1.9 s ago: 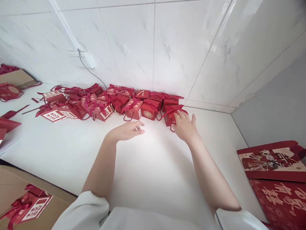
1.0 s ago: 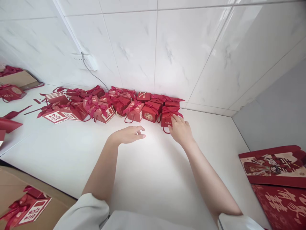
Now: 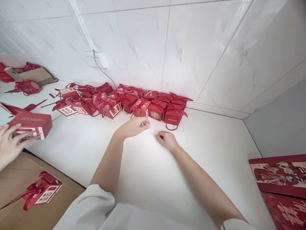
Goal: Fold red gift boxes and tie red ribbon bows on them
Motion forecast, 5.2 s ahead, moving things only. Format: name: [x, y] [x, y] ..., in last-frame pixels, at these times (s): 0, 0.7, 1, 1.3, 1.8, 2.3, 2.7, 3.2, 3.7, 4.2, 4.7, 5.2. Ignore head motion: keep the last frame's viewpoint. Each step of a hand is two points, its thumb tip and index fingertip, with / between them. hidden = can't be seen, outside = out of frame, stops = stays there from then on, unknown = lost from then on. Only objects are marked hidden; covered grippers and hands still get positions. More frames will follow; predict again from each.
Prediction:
red gift box with white label and ribbon bow: [32, 125] [65, 160] [75, 161] [110, 149] [143, 142] [157, 155] [159, 139] [160, 138] [161, 138] [160, 137] stops
left hand: [152, 126]/[151, 126] [73, 155]/[39, 147] [84, 152]/[63, 140] [105, 135]/[88, 130] [144, 132]/[144, 129] [152, 141]/[152, 144] [149, 138]/[148, 131] [154, 141]/[163, 135] [156, 141]/[163, 137] [155, 140]/[161, 132] [156, 142]/[163, 138] [155, 141]/[162, 137]
right hand: [157, 135]/[160, 140] [157, 138]/[162, 144] [158, 138]/[162, 143] [158, 137]/[161, 142] [155, 133]/[154, 122] [170, 150]/[169, 143] [177, 131]/[173, 129] [169, 144]/[168, 144] [177, 159]/[180, 168] [163, 148]/[166, 148] [162, 139]/[161, 139] [168, 144]/[165, 145]

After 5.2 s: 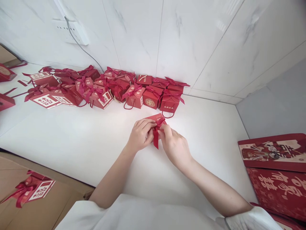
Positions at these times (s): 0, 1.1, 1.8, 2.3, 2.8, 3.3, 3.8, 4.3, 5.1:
red gift box with white label and ribbon bow: [156, 127] [157, 128] [156, 129] [155, 128] [158, 128] [161, 119] [163, 119] [164, 118] [166, 118]
left hand: [151, 131]/[158, 126] [148, 130]/[156, 126] [157, 133]/[160, 122] [152, 135]/[145, 114] [156, 143]/[155, 121] [150, 109]/[153, 107] [159, 108]/[157, 109] [162, 109]/[162, 108] [161, 110]/[160, 107]
right hand: [165, 133]/[162, 134] [162, 145]/[161, 145] [166, 133]/[171, 137] [164, 138]/[161, 110] [162, 141]/[172, 113] [167, 132]/[176, 107] [177, 106]/[177, 113] [175, 111]/[175, 115] [172, 113]/[174, 119]

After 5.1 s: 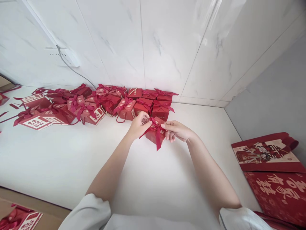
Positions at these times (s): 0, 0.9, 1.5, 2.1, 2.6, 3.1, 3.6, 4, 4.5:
red gift box with white label and ribbon bow: [156, 130] [158, 134] [160, 133] [160, 135] [162, 136] [162, 133] [163, 138] stops
left hand: [151, 122]/[151, 120] [155, 121]/[157, 123] [155, 126]/[155, 126] [156, 126]/[157, 132] [159, 130]/[158, 136] [157, 131]/[153, 136] [159, 129]/[156, 137] [167, 134]/[154, 133] [167, 138]/[154, 135]
right hand: [161, 125]/[165, 130] [166, 124]/[170, 131] [166, 124]/[172, 131] [167, 125]/[173, 135] [168, 128]/[175, 135] [170, 128]/[178, 136] [168, 129]/[174, 142] [169, 127]/[174, 137] [172, 140]/[175, 142]

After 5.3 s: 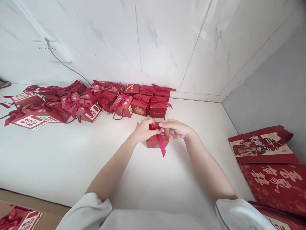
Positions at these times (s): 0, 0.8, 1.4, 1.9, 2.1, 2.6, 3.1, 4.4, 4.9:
red gift box with white label and ribbon bow: [157, 135] [157, 135] [156, 134] [158, 133] [158, 133] [158, 132] [151, 133] [154, 133] [154, 133]
left hand: [162, 131]/[154, 129] [161, 135]/[154, 130] [154, 121]/[153, 127] [153, 123]/[149, 126] [154, 123]/[152, 126] [152, 121]/[150, 120] [153, 122]/[149, 123] [154, 131]/[153, 133] [154, 130]/[153, 128]
right hand: [160, 123]/[164, 131] [162, 123]/[163, 130] [162, 124]/[166, 130] [166, 123]/[170, 126] [164, 121]/[165, 125] [142, 146]/[140, 145] [169, 137]/[163, 143] [160, 130]/[160, 136] [164, 144]/[160, 149]

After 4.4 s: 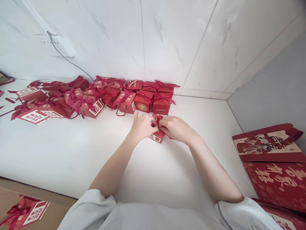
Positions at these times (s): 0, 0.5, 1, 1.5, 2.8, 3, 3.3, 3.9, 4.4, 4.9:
red gift box with white label and ribbon bow: [157, 129] [157, 129] [154, 128] [156, 129] [168, 101] [167, 103] [167, 103] [170, 101] [167, 102] [163, 107]
left hand: [158, 127]/[156, 129] [157, 126]/[157, 124] [153, 115]/[151, 115] [158, 137]/[153, 106] [152, 125]/[153, 125] [147, 116]/[154, 118] [155, 116]/[163, 121] [166, 127]/[168, 126] [153, 123]/[153, 124] [153, 110]/[151, 112]
right hand: [164, 126]/[163, 132] [168, 140]/[163, 145] [173, 121]/[171, 123] [161, 140]/[156, 110] [166, 116]/[189, 84] [166, 118]/[189, 86] [167, 118]/[190, 88] [167, 119]/[200, 82] [166, 119]/[194, 83] [164, 121]/[176, 89]

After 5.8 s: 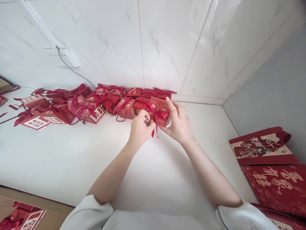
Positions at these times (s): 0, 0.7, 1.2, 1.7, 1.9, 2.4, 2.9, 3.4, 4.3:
red gift box with white label and ribbon bow: [160, 112] [166, 106] [165, 107] [156, 132] [155, 131] [155, 132] [154, 132] [154, 130] [157, 132]
left hand: [152, 122]/[149, 121] [149, 124]/[152, 121] [160, 124]/[161, 126] [140, 130]/[139, 132] [147, 120]/[148, 120] [153, 128]/[153, 129] [153, 128]/[153, 129] [152, 126]/[151, 126] [156, 131]/[155, 125]
right hand: [161, 122]/[167, 98] [165, 120]/[187, 92] [161, 124]/[189, 91] [162, 140]/[159, 110] [164, 138]/[158, 115] [157, 129]/[162, 131] [162, 134]/[160, 140] [169, 153]/[166, 157] [163, 129]/[161, 126]

